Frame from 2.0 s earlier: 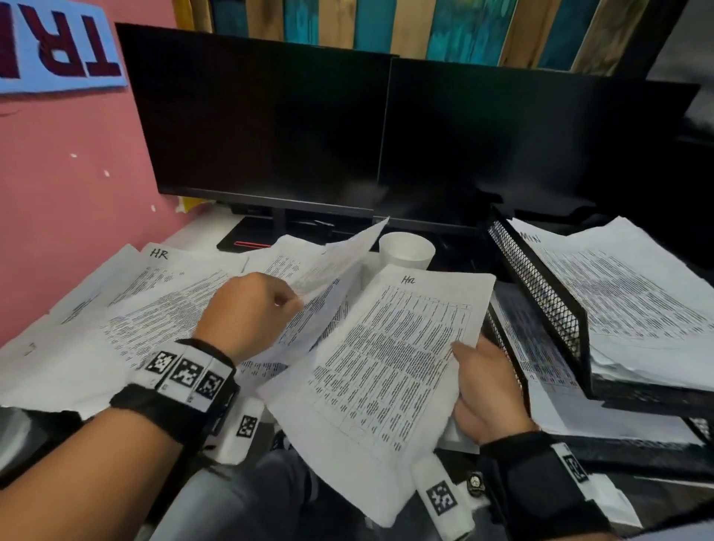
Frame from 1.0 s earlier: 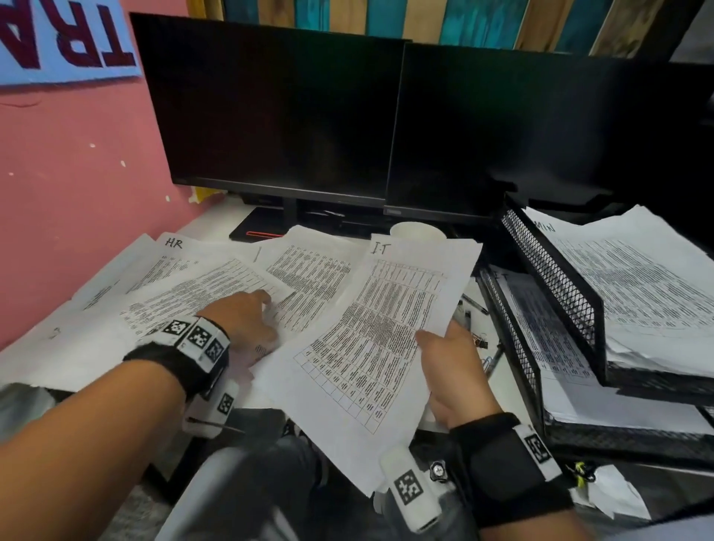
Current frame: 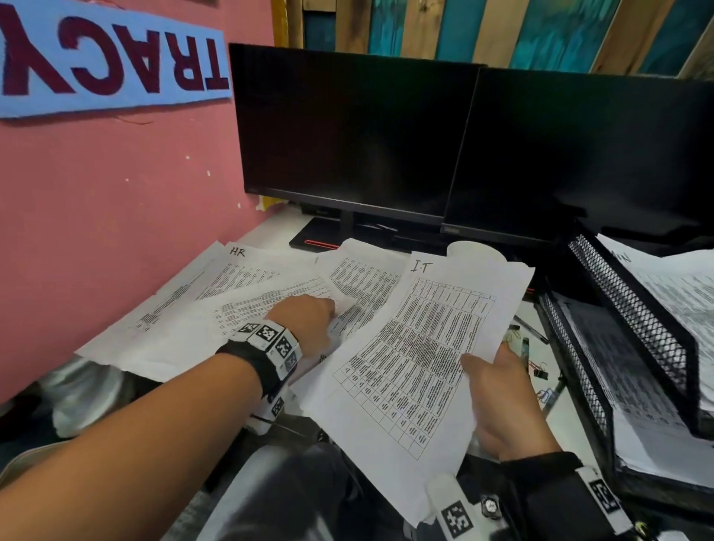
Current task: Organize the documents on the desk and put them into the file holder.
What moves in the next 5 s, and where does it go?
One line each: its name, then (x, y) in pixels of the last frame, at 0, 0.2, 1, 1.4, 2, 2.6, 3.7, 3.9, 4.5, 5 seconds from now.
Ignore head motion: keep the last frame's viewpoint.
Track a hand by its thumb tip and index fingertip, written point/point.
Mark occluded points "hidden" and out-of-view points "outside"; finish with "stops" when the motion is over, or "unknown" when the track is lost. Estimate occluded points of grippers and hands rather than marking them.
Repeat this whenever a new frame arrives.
printed sheet marked IT: (413, 366) (420, 371) (431, 442) (444, 452) hidden hidden hidden hidden hidden hidden
printed table sheet: (234, 316) (240, 312) (469, 337) (478, 335) (470, 365) (473, 369) hidden hidden hidden hidden
printed table sheet: (363, 284) (363, 284) (363, 284) (357, 292) (355, 298) (387, 281) (453, 350) (455, 352) (477, 348) hidden
printed sheet marked ADMIN: hidden hidden hidden hidden hidden (369, 329) (365, 322) (367, 318) (343, 209) (432, 312)
left hand: (325, 336)/(325, 318) (323, 303)/(316, 319) (443, 319)/(454, 305) (362, 332)/(354, 304) (361, 372)/(365, 336) (362, 284)/(378, 283) (360, 341)/(326, 300) (356, 342)/(331, 292) (296, 192)/(302, 190) (384, 275)/(382, 263)
right hand: (463, 361)/(449, 332) (471, 368)/(459, 338) (478, 373)/(472, 346) (509, 366)/(504, 339) (512, 371)/(506, 339) (510, 371)/(505, 339) (493, 377)/(488, 343) (496, 377)/(489, 342) (513, 372)/(508, 339) (520, 305)/(497, 292)

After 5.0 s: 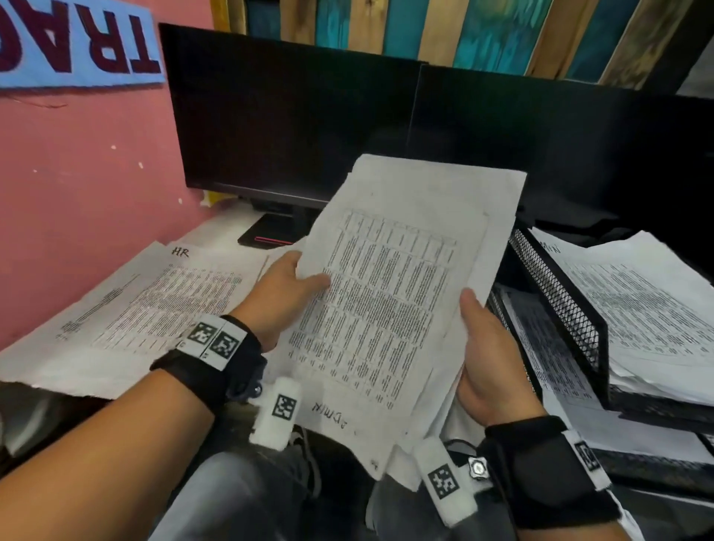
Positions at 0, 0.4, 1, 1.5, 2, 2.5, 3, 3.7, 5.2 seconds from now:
printed sheet marked ADMIN: (374, 307) (381, 242) (375, 285) (383, 280) (352, 291) (375, 366) (454, 394) (628, 425) (550, 368)
left hand: (328, 271)/(326, 259) (306, 238)/(291, 198) (318, 297)/(323, 284) (322, 301)/(326, 298) (293, 265)/(297, 270) (335, 318)/(331, 314) (345, 359)/(342, 302) (349, 379)/(345, 354) (345, 368)/(346, 350)
right hand: (458, 296)/(438, 284) (435, 286)/(432, 259) (423, 314)/(418, 285) (429, 316)/(425, 286) (459, 280)/(473, 247) (456, 340)/(443, 334) (546, 441)/(535, 415) (656, 458)/(638, 449) (432, 371)/(424, 369)

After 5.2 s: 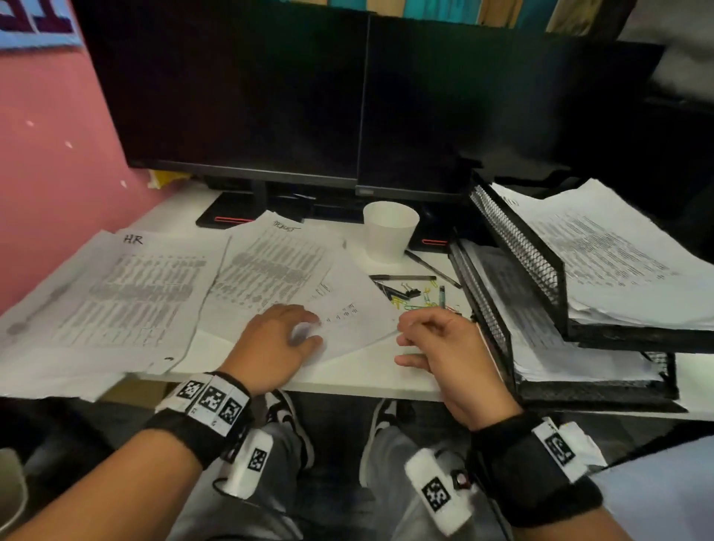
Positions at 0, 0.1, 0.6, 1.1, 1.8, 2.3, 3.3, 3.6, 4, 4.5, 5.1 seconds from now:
printed sheet with scrawled heading: (268, 273) (268, 273) (267, 269) (271, 266) (294, 228) (323, 220) (335, 303) (330, 289) (332, 274) (319, 284) (346, 397)
creased printed sheets: (348, 312) (348, 312) (330, 313) (332, 298) (377, 209) (350, 278) (395, 269) (393, 221) (414, 202) (401, 206) (393, 230)
printed sheet marked HR: (134, 299) (134, 299) (134, 299) (134, 299) (134, 299) (134, 299) (134, 299) (134, 299) (122, 299) (137, 299) (304, 297)
left hand: (321, 336)/(320, 319) (306, 325)/(307, 309) (287, 334)/(273, 302) (255, 309)/(257, 325) (265, 237)/(276, 207) (297, 244)/(309, 226) (315, 367)/(366, 353) (321, 390)/(345, 337) (204, 379)/(192, 303) (147, 308)/(137, 340) (334, 350)/(350, 337)
right hand: (405, 327)/(398, 326) (374, 306)/(372, 298) (368, 300)/(372, 284) (377, 272)/(373, 267) (444, 243)/(437, 216) (397, 268)/(378, 249) (374, 274)/(366, 277) (364, 304)/(356, 285) (374, 283)/(370, 263) (364, 291)/(356, 273) (374, 293)/(360, 285)

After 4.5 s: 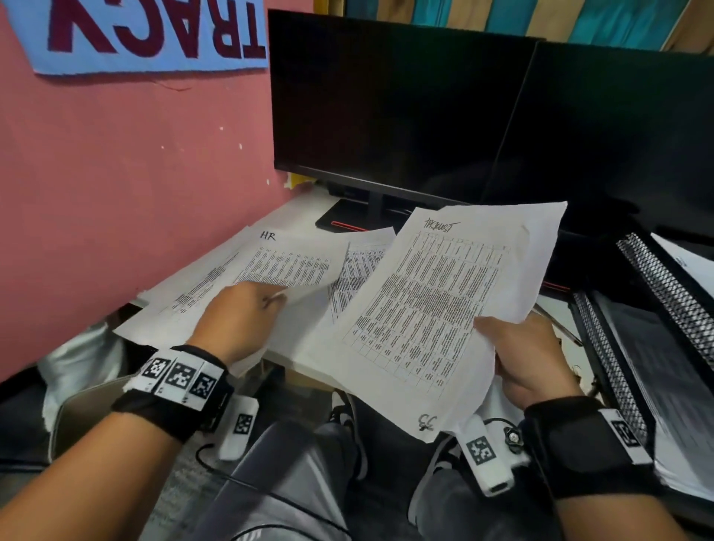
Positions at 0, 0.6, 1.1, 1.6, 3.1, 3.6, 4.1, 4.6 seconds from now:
printed sheet with scrawled heading: (424, 307) (432, 430) (431, 445) (416, 441) hidden hidden hidden hidden
creased printed sheets: (538, 245) (522, 269) (526, 267) (513, 259) hidden hidden hidden hidden
printed sheet marked HR: (268, 284) (412, 317) (424, 324) (410, 317) (432, 271) (432, 273) (401, 275) (367, 278)
printed sheet marked IT: hidden (247, 291) (247, 291) (250, 288) (499, 306) (493, 310) (461, 349) hidden
printed sheet marked I.T: (357, 271) (357, 271) (357, 271) (357, 271) (358, 301) (344, 305) (416, 265) (429, 301)
left hand: (278, 296)/(266, 322) (436, 381)/(454, 371) (362, 368)/(359, 313) (252, 346)/(271, 319) (364, 349)/(359, 311) (330, 357)/(317, 350) (411, 352)/(440, 323) (416, 341)/(400, 306)
right hand: (475, 326)/(470, 306) (486, 331)/(472, 319) (483, 348)/(472, 326) (468, 341)/(460, 322) (538, 331)/(531, 305) (533, 335)/(522, 309) (462, 332)/(453, 320) (467, 338)/(451, 313)

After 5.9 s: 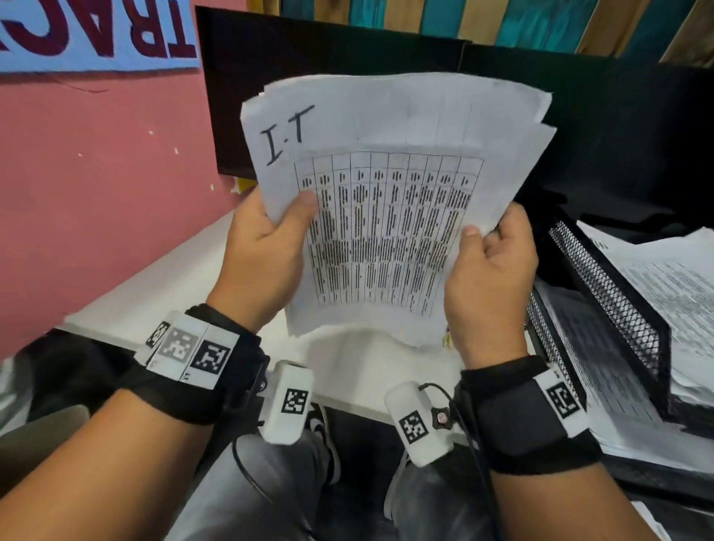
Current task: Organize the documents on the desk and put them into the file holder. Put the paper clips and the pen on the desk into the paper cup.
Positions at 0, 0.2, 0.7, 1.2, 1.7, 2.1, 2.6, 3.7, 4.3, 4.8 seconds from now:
printed sheet marked I.T: (385, 229) (387, 243) (370, 234) (374, 275) (483, 305) (509, 335) (545, 319) (609, 366) (614, 372) (614, 372)
left hand: (308, 193)/(323, 165) (327, 228)/(324, 197) (317, 234)/(328, 227) (343, 285)/(333, 312) (342, 312)/(354, 317) (338, 316)/(351, 318) (337, 316)/(350, 317) (338, 318)/(353, 319) (343, 325)/(357, 327) (431, 290)/(430, 281)
right hand: (472, 232)/(471, 202) (448, 253)/(459, 219) (422, 275)/(463, 256) (454, 334)/(449, 316) (567, 382)/(562, 355) (610, 429)/(594, 401) (676, 438)/(664, 406) (668, 408)/(682, 385) (598, 397)/(596, 385) (510, 370)/(501, 356)

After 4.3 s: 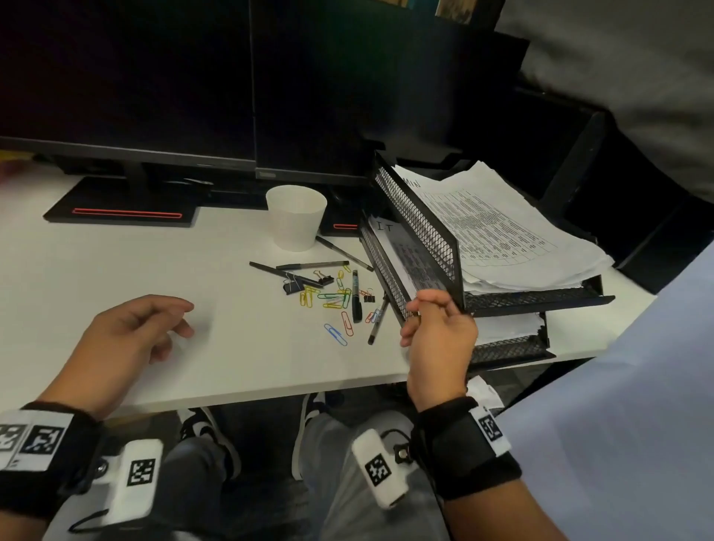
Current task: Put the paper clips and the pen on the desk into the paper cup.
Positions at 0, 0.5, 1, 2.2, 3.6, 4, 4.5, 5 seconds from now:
white paper cup: (296, 216) (296, 216) (306, 213) (179, 371) (207, 369) (222, 362) (254, 361) (224, 351)
blue paper clip: (336, 334) (336, 334) (336, 334) hidden hidden (321, 344) (269, 310) (247, 353)
left hand: (173, 313)/(192, 312) (270, 251)/(270, 243) (290, 227)/(291, 215) (201, 395)/(202, 384) (226, 387)/(227, 374) (235, 384)/(234, 375) (258, 388)/(252, 382) (234, 383)/(239, 367)
right hand: (423, 310)/(418, 301) (359, 309)/(348, 299) (363, 301)/(355, 290) (330, 349)/(326, 344) (339, 331)/(324, 332) (326, 341)/(324, 348) (263, 285)/(251, 304) (345, 287)/(338, 290)

